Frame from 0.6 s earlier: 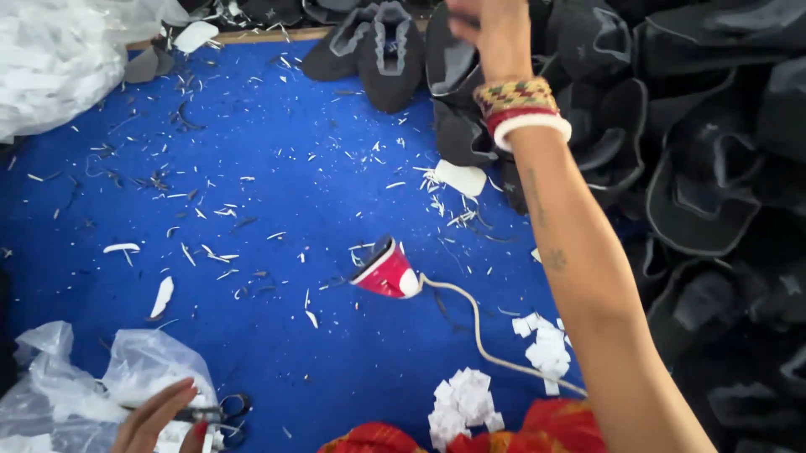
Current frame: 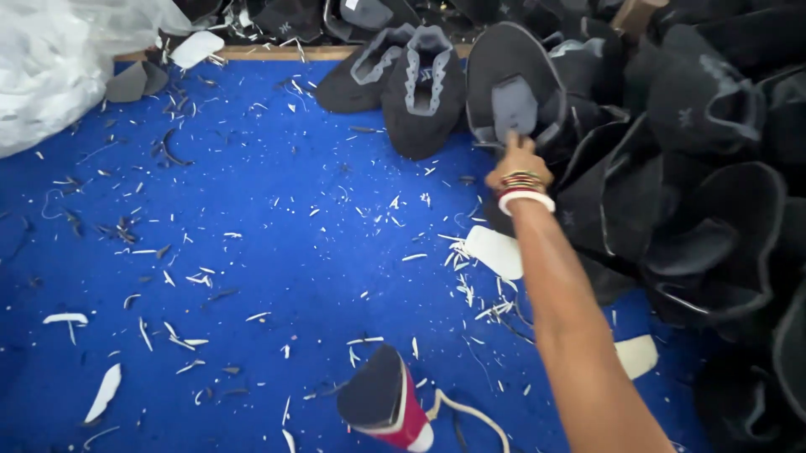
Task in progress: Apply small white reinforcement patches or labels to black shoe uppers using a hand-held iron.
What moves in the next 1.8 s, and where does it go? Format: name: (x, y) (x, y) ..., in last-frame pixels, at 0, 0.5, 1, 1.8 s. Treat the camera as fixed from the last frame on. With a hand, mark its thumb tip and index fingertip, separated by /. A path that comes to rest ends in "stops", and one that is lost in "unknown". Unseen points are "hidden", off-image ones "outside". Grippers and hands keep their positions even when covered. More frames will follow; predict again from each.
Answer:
black shoe upper with grey tongue: (514, 91) (578, 218) (579, 377) (543, 336)
right hand: (488, 182)/(510, 134) (584, 294)/(592, 290) (516, 300)/(558, 307) (385, 123)/(368, 92)

